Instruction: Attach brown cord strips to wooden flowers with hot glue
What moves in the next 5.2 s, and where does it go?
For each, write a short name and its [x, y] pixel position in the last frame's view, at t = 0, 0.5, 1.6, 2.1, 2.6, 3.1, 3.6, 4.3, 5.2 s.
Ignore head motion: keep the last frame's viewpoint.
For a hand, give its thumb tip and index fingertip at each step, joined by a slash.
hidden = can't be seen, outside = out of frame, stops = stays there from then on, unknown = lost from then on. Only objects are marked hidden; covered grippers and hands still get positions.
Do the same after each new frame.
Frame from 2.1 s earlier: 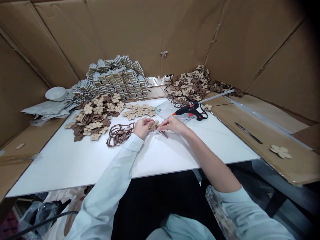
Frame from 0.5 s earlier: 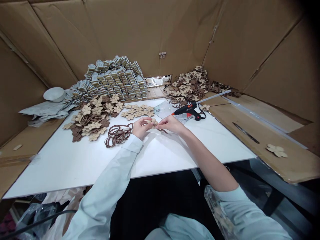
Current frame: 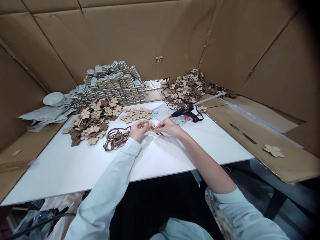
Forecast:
right hand: [154, 131]/[155, 133] [154, 130]/[155, 132] [155, 126]/[156, 127] [155, 125]/[156, 126] [155, 127]/[156, 128] [154, 126]/[154, 127] [154, 128]/[155, 129] [154, 128]/[154, 126] [157, 128]/[155, 123]

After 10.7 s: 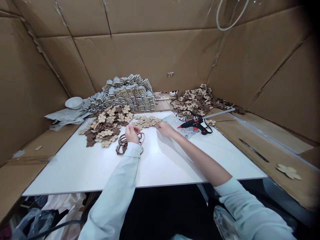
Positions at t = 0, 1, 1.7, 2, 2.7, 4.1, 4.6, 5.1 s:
black hot glue gun: [194, 123] [194, 123] [195, 123] [194, 123] [183, 119] [184, 125] [181, 127] [180, 128]
light wooden flower: [158, 125] [155, 133] [162, 136] [162, 136] [162, 136] [165, 139] stops
left hand: [132, 122]/[136, 127] [150, 130]/[152, 127] [152, 130]/[154, 130] [137, 129]/[136, 128] unknown
right hand: [159, 128]/[156, 129] [157, 136]/[154, 133] [192, 131]/[198, 127] [192, 128]/[196, 125] [184, 126]/[185, 122] [184, 131]/[185, 126] [182, 132]/[183, 128] [182, 133]/[183, 128]

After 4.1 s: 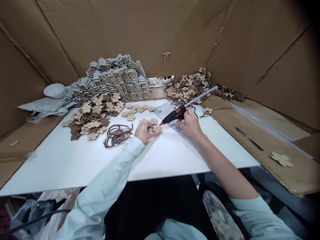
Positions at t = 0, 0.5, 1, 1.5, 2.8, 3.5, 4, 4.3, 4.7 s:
black hot glue gun: [178, 114] [174, 116] [174, 117] [174, 117] [181, 112] [190, 111] stops
brown cord strip: hidden hidden hidden hidden hidden [141, 116] [145, 114] [148, 121] [148, 118]
left hand: [160, 134]/[154, 130] [160, 134]/[154, 130] [160, 135]/[154, 129] [160, 135]/[154, 129] [159, 133]/[153, 129] [143, 117]/[145, 114] [146, 115]/[144, 110] [149, 114]/[147, 110] [148, 115]/[150, 109]
right hand: [178, 120]/[180, 115] [176, 122]/[177, 117] [176, 122]/[177, 117] [177, 122]/[177, 117] [182, 118]/[183, 111] [187, 115]/[195, 111] [208, 114]/[212, 109] [157, 120]/[158, 119] [146, 125]/[146, 127]

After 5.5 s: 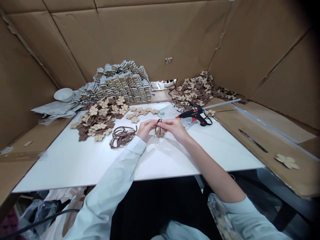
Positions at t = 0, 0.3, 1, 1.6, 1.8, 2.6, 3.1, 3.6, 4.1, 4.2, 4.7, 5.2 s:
brown cord strip: [157, 128] [153, 130] [155, 132] [156, 133] [156, 132] [156, 132] [155, 131] [156, 129] [160, 133] [163, 133] [169, 135] [168, 136]
left hand: [157, 121]/[158, 122] [158, 121]/[159, 122] [159, 123]/[159, 124] [159, 122]/[159, 122] [161, 124]/[158, 120] [157, 121]/[155, 120] [155, 119]/[153, 119] [155, 119]/[154, 119] [158, 122]/[158, 121] [156, 120]/[158, 121] [159, 132]/[159, 132] [159, 131]/[154, 130]
right hand: [159, 124]/[158, 126] [157, 127]/[158, 132] [156, 130]/[157, 129] [156, 130]/[156, 134] [157, 128]/[158, 133] [156, 135]/[156, 140] [156, 138]/[158, 142] [157, 139]/[156, 141] [158, 127]/[158, 129] [160, 126]/[159, 128] [166, 130]/[165, 132] [164, 131]/[165, 134]

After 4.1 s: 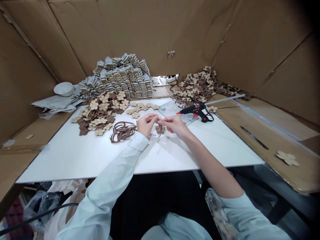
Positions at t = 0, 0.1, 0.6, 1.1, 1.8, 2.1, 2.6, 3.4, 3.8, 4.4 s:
light wooden flower: [161, 129] [161, 129] [160, 128] [159, 124] [159, 122] [160, 123] [159, 122] stops
brown cord strip: [161, 128] [163, 128] [169, 130] [169, 132] [166, 130] [167, 131] [166, 132] [163, 131] stops
left hand: [158, 117]/[158, 116] [156, 115]/[159, 116] [160, 127]/[160, 128] [159, 126]/[154, 125] [161, 123]/[159, 117] [161, 123]/[160, 119] [164, 124]/[160, 122] [160, 120]/[155, 119] stops
right hand: [158, 122]/[158, 125] [160, 121]/[160, 123] [166, 126]/[166, 128] [165, 127]/[165, 129] [163, 125]/[163, 127] [164, 125]/[163, 128] [163, 127]/[163, 130] [162, 129]/[163, 132] [163, 126]/[163, 128] [164, 125]/[164, 126]

